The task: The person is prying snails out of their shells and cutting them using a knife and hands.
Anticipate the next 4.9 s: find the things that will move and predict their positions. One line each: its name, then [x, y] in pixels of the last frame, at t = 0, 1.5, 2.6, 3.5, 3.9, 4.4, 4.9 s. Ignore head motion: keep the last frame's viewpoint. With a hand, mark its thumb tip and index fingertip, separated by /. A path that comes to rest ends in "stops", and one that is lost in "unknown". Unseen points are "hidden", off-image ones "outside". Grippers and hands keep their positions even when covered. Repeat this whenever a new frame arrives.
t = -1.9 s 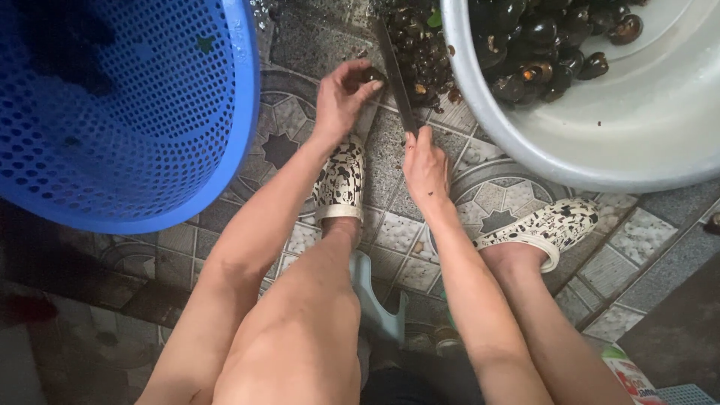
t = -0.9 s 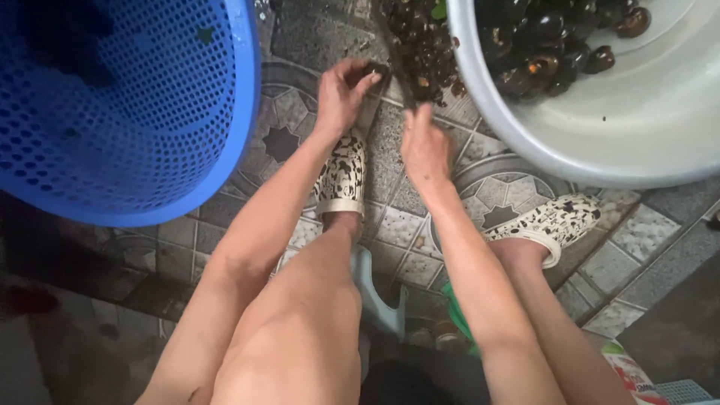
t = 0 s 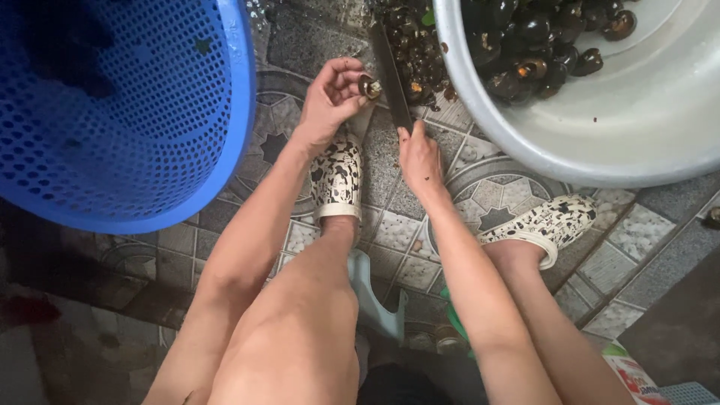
long dark knife: [390, 79] [402, 74] [390, 78] [392, 63] [403, 59] [415, 75] [406, 87]
dark snail: hidden [364, 100] [366, 78] [361, 84] [368, 83] [357, 61] [343, 34]
left hand: [364, 102]/[358, 68] [348, 82]/[368, 85] [365, 79]/[361, 69] [362, 87]/[352, 82] [365, 90]/[357, 81] [334, 32]/[310, 6] [359, 51]/[337, 27]
right hand: [401, 130]/[413, 129] [414, 129]/[423, 125] [406, 131]/[417, 133] [406, 122]/[416, 122] [409, 115]/[420, 119] [419, 133]/[429, 136] [415, 139]/[425, 143]

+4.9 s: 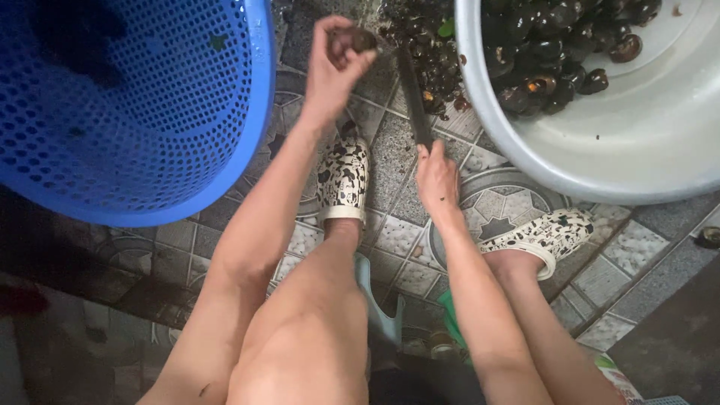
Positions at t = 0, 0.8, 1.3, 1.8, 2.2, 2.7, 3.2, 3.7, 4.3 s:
long dark knife: [413, 96] [407, 94] [404, 89] [409, 75] [393, 92] [391, 84] [399, 86] [396, 101] [405, 115]
dark snail: [357, 42] [375, 84] [376, 85] [372, 86] [371, 86] [371, 85] [375, 92] [365, 88] [396, 123]
left hand: [371, 59]/[350, 34] [379, 94]/[377, 70] [377, 91]/[368, 77] [373, 90]/[365, 88] [378, 92]/[369, 73] [376, 94]/[368, 80] [376, 95]/[368, 71] [372, 98]/[364, 81] [389, 139]/[399, 110]
right hand: [420, 148]/[429, 152] [416, 147]/[425, 150] [415, 144]/[424, 149] [418, 134]/[428, 137] [407, 142]/[419, 143] [406, 137]/[417, 138] [411, 137]/[422, 138] [407, 150]/[419, 151] [412, 161]/[423, 159]

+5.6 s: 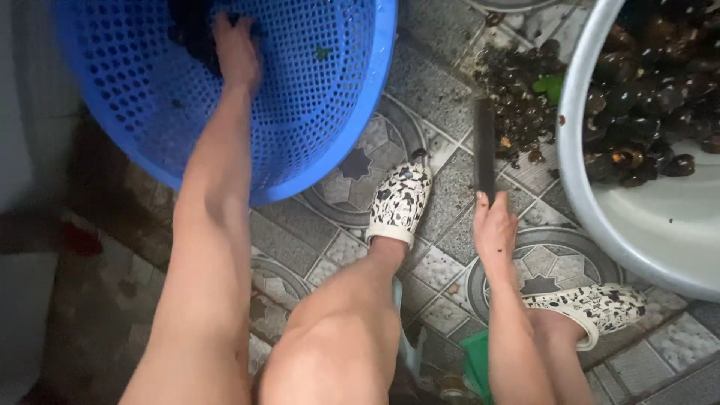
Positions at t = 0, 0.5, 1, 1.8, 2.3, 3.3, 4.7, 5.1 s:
long dark knife: [485, 149] [495, 135] [484, 131] [481, 124] [484, 142] [485, 161] [479, 152] [481, 153]
dark snail: hidden [440, 117] [462, 119] [455, 116] [457, 126] [455, 123] [456, 130] [448, 133]
left hand: [251, 37]/[247, 7] [424, 128]/[432, 99] [461, 128]/[453, 116] [460, 128]/[447, 118] [456, 132]/[448, 122] [455, 124]/[449, 117] [452, 135]/[462, 111] [448, 132]/[462, 123]
right hand: [480, 194]/[492, 200] [489, 186]/[499, 193] [485, 182]/[494, 189] [475, 169]/[485, 173] [480, 188]/[487, 199] [484, 211]/[495, 215] [476, 200]/[489, 201] [476, 200]/[487, 206]

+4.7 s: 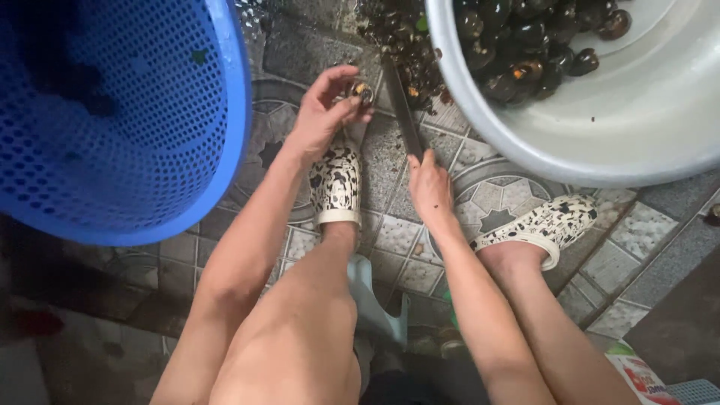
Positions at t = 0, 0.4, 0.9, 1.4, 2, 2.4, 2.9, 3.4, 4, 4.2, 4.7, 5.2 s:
long dark knife: [401, 107] [401, 108] [403, 111] [417, 135] [380, 115] [369, 112] [397, 87] [389, 92] [392, 85] [393, 88] [399, 101] [404, 97]
dark snail: [360, 93] [353, 98] [354, 102] [494, 37] hidden hidden hidden hidden hidden hidden hidden hidden
dark snail: hidden hidden hidden hidden hidden [112, 73] [357, 97] [366, 86] [365, 87] [363, 88] [372, 69] [376, 70]
left hand: [358, 100]/[359, 71] [353, 97]/[364, 84] [339, 72]/[366, 91] [493, 37]/[494, 8] [107, 99]/[60, 71] [127, 77]/[108, 66] [349, 103]/[353, 80] [372, 92]/[362, 83] [365, 92]/[358, 86] [365, 93]/[356, 88] [361, 99]/[359, 72] [383, 87]/[365, 49]
right hand: [411, 156]/[427, 153] [411, 157]/[425, 159] [411, 156]/[423, 160] [417, 155]/[428, 158] [398, 158]/[409, 159] [393, 153]/[406, 154] [414, 140]/[425, 141] [408, 142]/[420, 145] [410, 138]/[422, 141] [411, 143]/[420, 147] [412, 147]/[425, 148] [414, 147]/[425, 150]

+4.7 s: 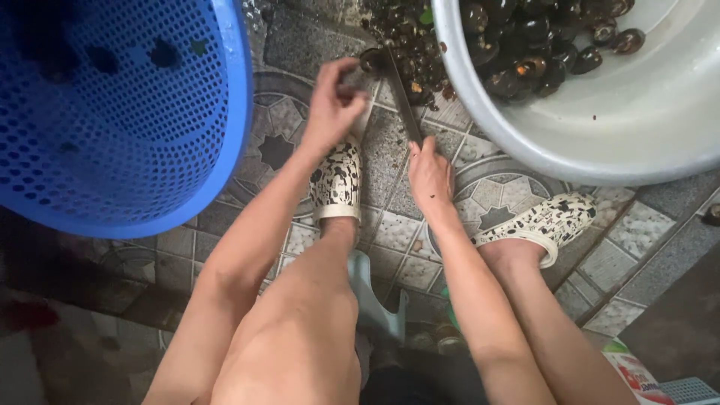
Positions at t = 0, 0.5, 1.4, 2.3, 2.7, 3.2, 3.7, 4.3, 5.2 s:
long dark knife: [401, 96] [406, 92] [412, 116] [404, 92] [405, 93] [405, 92] [405, 93] [405, 94] [414, 97]
dark snail: [374, 62] [377, 63] [391, 89] [363, 93] [359, 102] [347, 104] [339, 108] [342, 96] [364, 85]
left hand: [362, 93]/[360, 65] [384, 81]/[366, 41] [383, 89]/[408, 54] [361, 91]/[375, 84] [352, 97]/[369, 88] [346, 95]/[359, 91] [336, 96]/[349, 96] [347, 95]/[354, 91] [358, 104]/[368, 66]
right hand: [413, 143]/[426, 144] [415, 143]/[426, 146] [414, 142]/[425, 143] [415, 141]/[427, 145] [416, 141]/[428, 145] [416, 142]/[430, 144] [416, 142]/[429, 143] [416, 143]/[430, 144] [424, 147]/[443, 142]

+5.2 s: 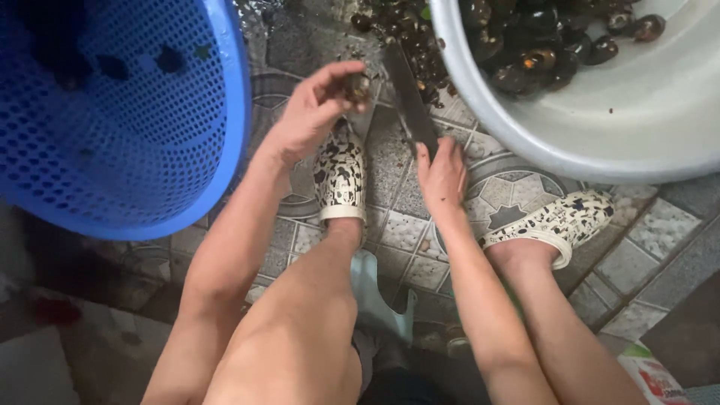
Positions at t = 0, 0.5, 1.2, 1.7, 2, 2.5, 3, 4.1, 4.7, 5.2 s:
long dark knife: [408, 97] [407, 102] [397, 101] [399, 79] [392, 81] [385, 75] [387, 63] [384, 89] [387, 84] [393, 80]
dark snail: [354, 88] [388, 88] hidden hidden hidden hidden hidden hidden hidden hidden
dark snail: [170, 60] [170, 60] [163, 72] [339, 91] [361, 77] [360, 76] [359, 85] [365, 91] [363, 100] hidden
left hand: [349, 106]/[358, 68] [385, 104]/[388, 70] [175, 83]/[155, 61] [333, 98]/[328, 81] [367, 84]/[358, 67] [365, 82]/[355, 70] [364, 88]/[354, 74] [371, 105]/[355, 76] [370, 114]/[360, 87] [343, 111]/[341, 81]
right hand: [421, 146]/[440, 141] [407, 121]/[414, 114] [413, 157]/[427, 135] [416, 134]/[426, 139] [409, 137]/[420, 139] [401, 130]/[409, 134] [405, 125]/[417, 128] [402, 140]/[415, 138] [400, 135]/[415, 129] [405, 132]/[415, 129]

